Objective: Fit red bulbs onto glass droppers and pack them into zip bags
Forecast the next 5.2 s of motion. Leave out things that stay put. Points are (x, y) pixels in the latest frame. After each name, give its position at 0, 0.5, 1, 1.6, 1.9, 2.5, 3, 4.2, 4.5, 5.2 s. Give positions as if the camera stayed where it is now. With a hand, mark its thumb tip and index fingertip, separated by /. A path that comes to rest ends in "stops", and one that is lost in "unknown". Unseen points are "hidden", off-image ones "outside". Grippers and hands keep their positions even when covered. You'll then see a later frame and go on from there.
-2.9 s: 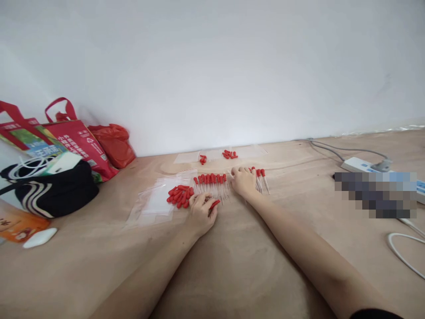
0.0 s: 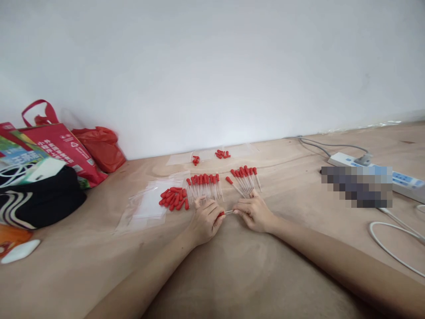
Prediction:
red rubber bulb: hidden hidden hidden hidden hidden hidden (184, 193) (217, 199) (223, 210) (223, 206)
glass dropper tube: hidden hidden hidden hidden hidden (221, 177) (220, 178) (243, 194) (240, 200) (233, 205)
left hand: (223, 213)/(223, 217) (219, 212)/(224, 212) (205, 200)/(204, 190) (206, 201)/(205, 194) (206, 200)/(205, 194) (206, 201)/(205, 196) (189, 190)/(186, 186) (210, 201)/(212, 201) (223, 211)/(225, 207) (224, 207)/(227, 207)
right hand: (237, 210)/(235, 214) (231, 215)/(231, 218) (237, 179)/(240, 182) (232, 180)/(236, 181) (216, 185)/(224, 179) (230, 181)/(234, 177) (223, 181)/(227, 184) (253, 199)/(244, 195) (245, 200)/(242, 202) (242, 205)/(237, 206)

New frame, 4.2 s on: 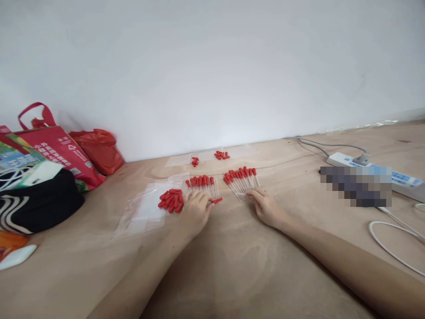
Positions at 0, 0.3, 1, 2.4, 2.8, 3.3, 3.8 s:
red rubber bulb: (216, 201) (223, 212) (223, 208) (221, 211) (245, 175) hidden hidden
glass dropper tube: (243, 195) (240, 201) (233, 207) (229, 212) hidden hidden hidden
left hand: (210, 202)/(211, 203) (223, 213)/(225, 209) (224, 209)/(226, 209) (223, 212)/(225, 211) (211, 205)/(212, 198) (211, 206)/(212, 201) (211, 206)/(212, 202)
right hand: (253, 200)/(243, 197) (245, 202)/(242, 203) (242, 207)/(237, 207) (232, 214)/(235, 218) (245, 178)/(244, 175) (232, 180)/(235, 180) (228, 180)/(233, 184)

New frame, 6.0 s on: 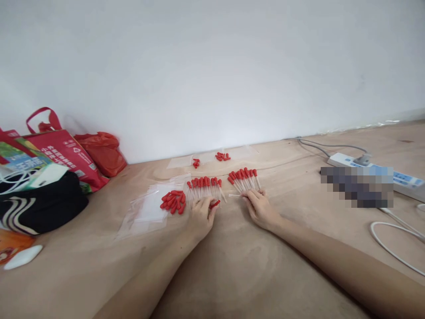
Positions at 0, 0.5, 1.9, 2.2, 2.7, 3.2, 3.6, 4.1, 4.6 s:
red rubber bulb: (215, 204) (218, 206) (217, 216) (221, 219) (221, 208) hidden hidden hidden hidden
glass dropper tube: (236, 196) (229, 205) (228, 213) (228, 216) (229, 210) hidden hidden hidden hidden
left hand: (214, 206)/(216, 204) (217, 208)/(221, 206) (223, 216)/(223, 218) (225, 219)/(224, 222) (216, 209)/(220, 201) (202, 201)/(199, 194) (201, 201)/(197, 195) (202, 202)/(199, 197) (202, 202)/(200, 198)
right hand: (246, 200)/(240, 200) (239, 206)/(232, 206) (240, 211)/(231, 212) (233, 213)/(232, 220) (232, 209)/(234, 212) (238, 181)/(239, 179) (220, 187)/(227, 185) (230, 183)/(231, 182) (231, 183)/(233, 181)

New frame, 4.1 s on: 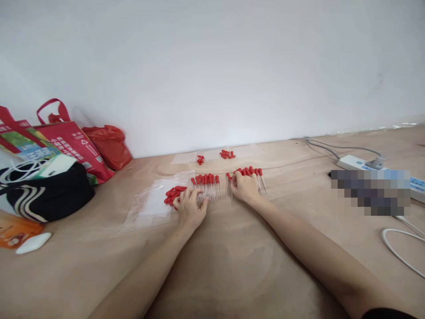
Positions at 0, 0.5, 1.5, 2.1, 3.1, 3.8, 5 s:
red rubber bulb: hidden hidden (184, 189) (223, 214) (228, 214) (229, 222) (263, 175)
glass dropper tube: hidden hidden (228, 178) (244, 200) (237, 212) (239, 220) hidden
left hand: (205, 198)/(203, 193) (205, 198)/(203, 194) (187, 207)/(182, 206) (217, 217)/(218, 218) (230, 214)/(233, 214) (233, 223)/(232, 224) (223, 211)/(224, 207)
right hand: (234, 181)/(235, 180) (236, 181)/(237, 179) (236, 185)/(236, 185) (257, 205)/(249, 203) (247, 212)/(240, 211) (245, 220)/(244, 225) (262, 178)/(262, 175)

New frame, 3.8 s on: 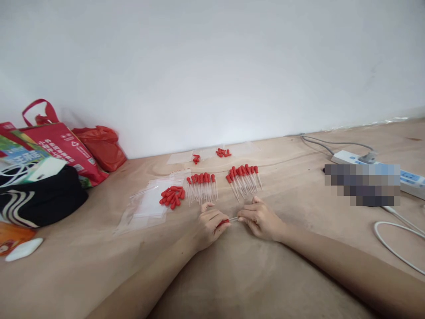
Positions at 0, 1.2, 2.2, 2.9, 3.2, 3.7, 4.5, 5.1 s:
red rubber bulb: (225, 222) (259, 172) hidden hidden hidden hidden hidden hidden
red rubber bulb: hidden hidden hidden (185, 188) (221, 211) (222, 209) (225, 214) (226, 219)
glass dropper tube: hidden hidden hidden (220, 178) (238, 192) (235, 205) (234, 212) (235, 217)
left hand: (229, 222)/(228, 224) (219, 210)/(220, 206) unknown
right hand: (241, 218)/(240, 223) (258, 176)/(258, 173) (217, 186)/(219, 182) (227, 186)/(226, 183) (250, 198)/(242, 193) (244, 206)/(241, 207) (240, 211)/(237, 214) (237, 215)/(236, 221)

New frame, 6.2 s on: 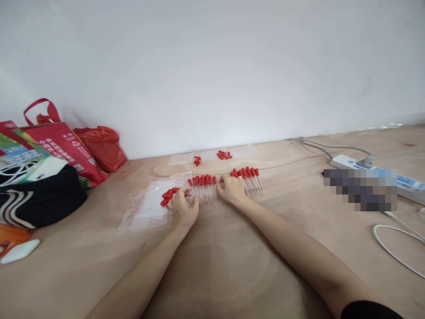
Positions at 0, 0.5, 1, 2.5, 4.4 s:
red rubber bulb: hidden (174, 195) (177, 195) (220, 207) (222, 195)
left hand: (196, 195)/(192, 190) (179, 192)/(177, 192) (182, 194)/(177, 195) (219, 207)/(220, 209) (214, 208)/(213, 195)
right hand: (220, 184)/(221, 183) (216, 186)/(220, 188) (222, 191)/(223, 194) (240, 206)/(242, 209) (236, 203)/(238, 210)

